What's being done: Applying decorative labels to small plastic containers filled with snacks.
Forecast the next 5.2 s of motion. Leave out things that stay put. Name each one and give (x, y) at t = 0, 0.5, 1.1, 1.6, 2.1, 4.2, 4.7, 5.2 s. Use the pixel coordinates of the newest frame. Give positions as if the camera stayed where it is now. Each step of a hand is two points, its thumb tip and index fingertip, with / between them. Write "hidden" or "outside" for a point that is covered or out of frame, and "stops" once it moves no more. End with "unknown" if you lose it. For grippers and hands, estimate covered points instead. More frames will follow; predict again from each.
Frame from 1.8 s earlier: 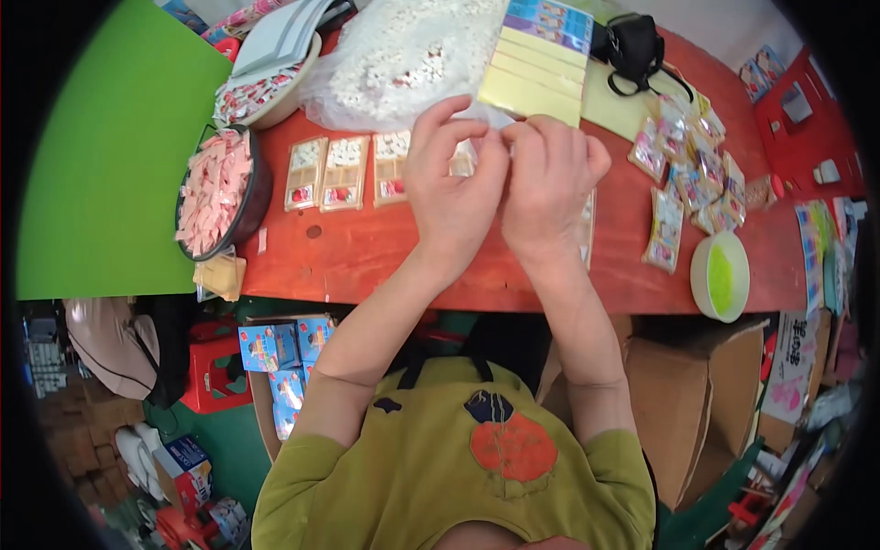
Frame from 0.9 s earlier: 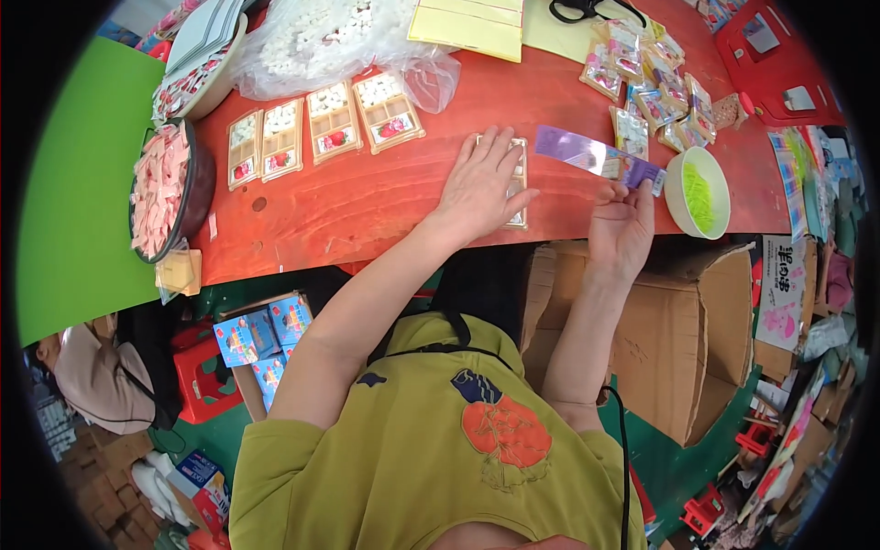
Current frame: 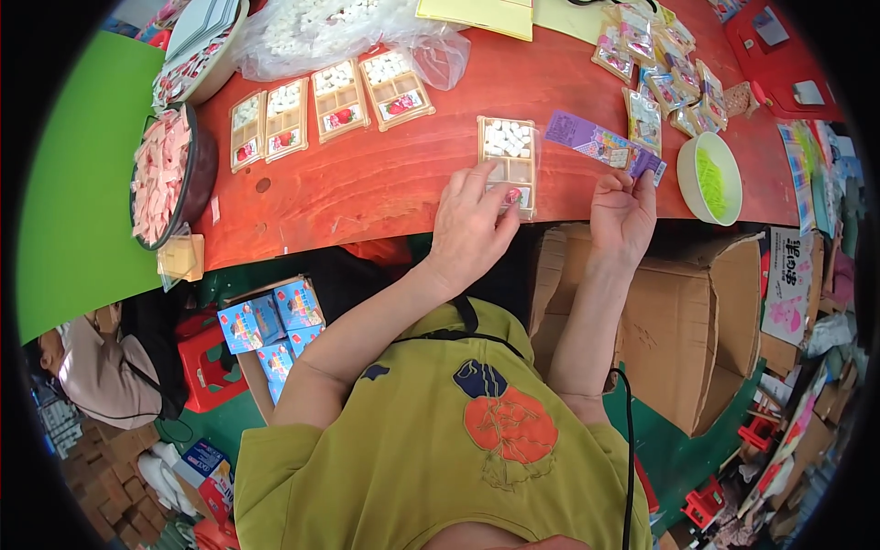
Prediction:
tan plastic snack tray: (507, 166) (512, 163) (512, 157) (512, 155) (507, 163) (498, 169) (494, 183) (491, 212)
purple label strip: (605, 147) (609, 154) (607, 155) (608, 156) (594, 144) (509, 172) (499, 188) (495, 226)
left hand: (513, 209)/(507, 185) (538, 218)/(521, 172) (546, 200)/(533, 168) (544, 192)/(530, 138) (541, 200)/(529, 142) (467, 171)/(462, 178) (457, 193)/(445, 201) (461, 236)/(460, 242)
right hand: (650, 174)/(644, 166) (651, 181)/(647, 171) (653, 181)/(647, 174) (654, 182)/(649, 173) (647, 171)/(644, 164) (563, 180)/(566, 186) (540, 197)/(547, 208) (539, 218)/(543, 221)

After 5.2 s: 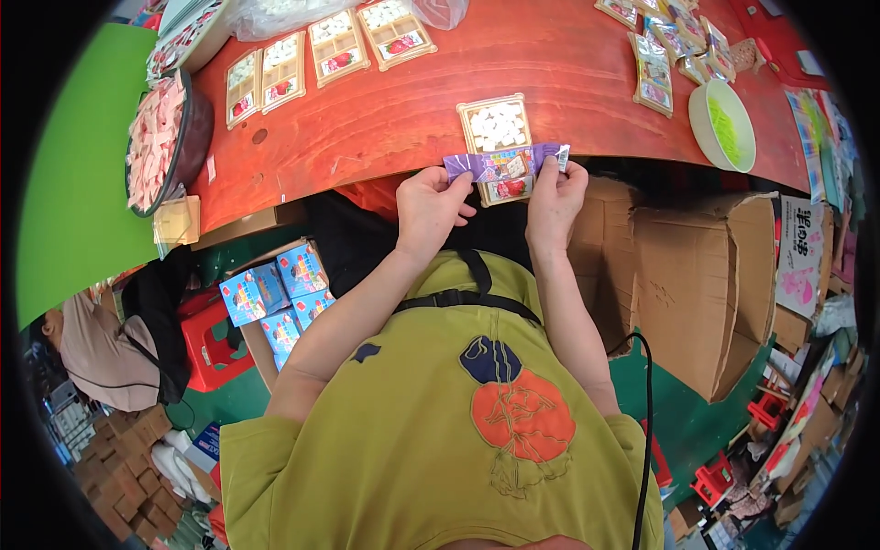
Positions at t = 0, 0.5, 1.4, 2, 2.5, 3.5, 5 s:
tan plastic snack tray: (499, 150) (512, 165) (510, 151) (489, 313) (517, 314) (530, 265) (635, 50)
purple label strip: (505, 165) (525, 174) (532, 164) (489, 276) (525, 285) (518, 240) (637, 55)
left hand: (469, 174)/(468, 183) (489, 183)/(515, 183) (508, 186)/(514, 175) (469, 272)/(489, 261) (497, 272)/(517, 245) (478, 221)/(485, 199) unknown
right hand: (550, 157)/(554, 162) (559, 166)/(555, 167) (568, 153)/(573, 156) (563, 266)/(559, 246) (528, 275)/(535, 249) (504, 264)/(501, 229) (487, 5)/outside

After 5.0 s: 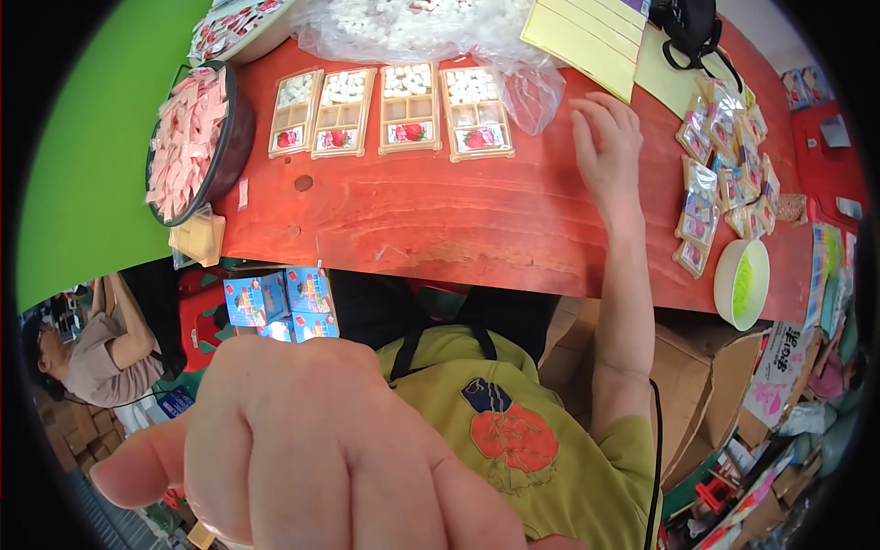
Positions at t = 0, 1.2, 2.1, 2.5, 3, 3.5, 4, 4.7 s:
yellow label backing sheet: (588, 30) (598, 190) (599, 220) (598, 222) (583, 218) (570, 226) (568, 239) (570, 240)
purple label strip: hidden (601, 143) (603, 183) (604, 187) (593, 181) (589, 189) (589, 199) (593, 203)
right hand: (580, 116)/(579, 105) (651, 204)/(659, 185) (561, 187)/(561, 180) (558, 186)/(561, 184) (640, 211)/(655, 203) (618, 234)/(633, 221) (635, 267)/(636, 256) (627, 245)/(623, 237)

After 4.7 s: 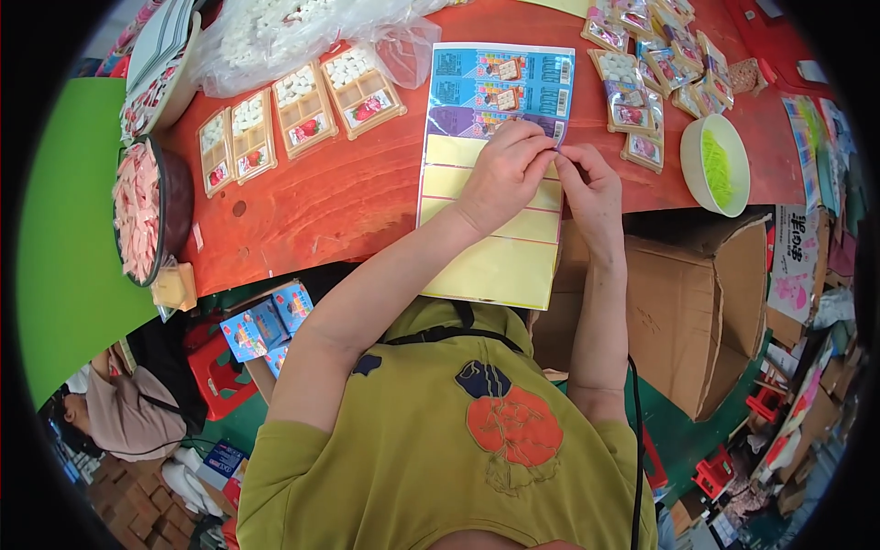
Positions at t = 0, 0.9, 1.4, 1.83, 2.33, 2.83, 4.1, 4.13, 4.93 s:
yellow label backing sheet: (495, 172) (502, 145) (506, 116) (500, 122) stops
tan plastic snack tray: (362, 91) (362, 91) (362, 91) (358, 90) (378, 155) (309, 241) (340, 207) (340, 207) (344, 237)
purple label strip: (496, 125) (475, 84) (184, 211) (195, 263) (214, 281) (200, 290) (337, 210) (338, 209) (346, 254)
left hand: (548, 154)/(548, 145) (451, 88)/(461, 89) (152, 259)/(154, 238) (187, 293)/(189, 278) (207, 303)/(208, 289) (194, 312)/(192, 295) (305, 210)/(312, 219) (307, 210)/(313, 217) (325, 262)/(331, 271)
right hand: (560, 158)/(554, 151) (572, 124)/(572, 123) (571, 101)/(580, 83) (368, 85)/(345, 73) (369, 136)/(357, 106) (281, 223)/(268, 190) (388, 200)/(394, 203) (389, 200)/(394, 204) (388, 231)/(392, 234)

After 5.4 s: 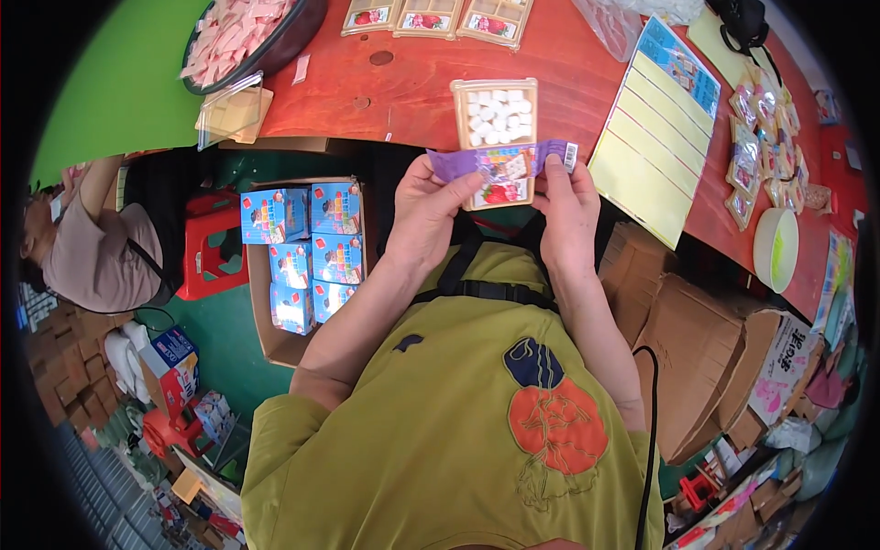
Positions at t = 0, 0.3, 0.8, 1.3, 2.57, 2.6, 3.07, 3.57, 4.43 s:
tan plastic snack tray: (496, 143) (568, 135) (586, 142) (589, 142) (567, 267) (566, 260) (641, 96) (779, 106) hidden
purple label strip: (500, 162) (561, 162) (579, 186) (580, 182) (561, 239) (559, 234) (633, 108) hidden hidden
tan plastic snack tray: (495, 16) (495, 16) (495, 16) (495, 16) (495, 16) (495, 16) (495, 16) (495, 16) (510, 76)
left hand: (475, 171)/(462, 159) (536, 179)/(531, 161) (562, 176)/(564, 172) (570, 179)/(568, 160) (544, 247)/(568, 233) (540, 236)/(564, 222) (566, 146)/(560, 101) (496, 83)/(502, 72) (522, 149)/(520, 115)
right hand: (553, 155)/(542, 155) (608, 141)/(592, 127) (612, 127)/(597, 118) (614, 133)/(596, 129) (557, 217)/(566, 179) (564, 204)/(570, 175) (655, 102)/(668, 90) (778, 116)/(787, 109) (523, 57)/(525, 41)

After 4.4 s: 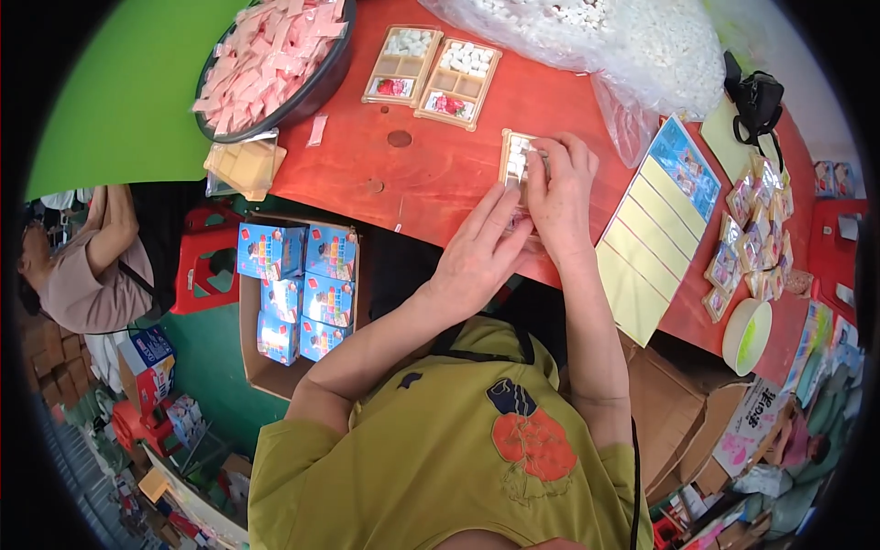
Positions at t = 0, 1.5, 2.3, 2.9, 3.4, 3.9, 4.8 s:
yellow label backing sheet: (657, 227) (641, 220) (633, 223) (634, 224) (638, 228) (639, 228) (649, 213)
blue label strip: (685, 175) (680, 178) (679, 181) (675, 178) (681, 181) (682, 182) (509, 74)
left hand: (521, 253)/(526, 222) (644, 160)/(636, 137) (662, 200)/(673, 195) (687, 219)/(694, 212) (687, 221)/(689, 215) (690, 219)/(690, 214) (461, 77)/(477, 68)
right hand: (538, 158)/(543, 141) (667, 204)/(675, 190) (695, 226)/(688, 219) (695, 222)/(689, 215) (695, 227)/(696, 220) (695, 228)/(695, 221) (708, 215)/(713, 215)

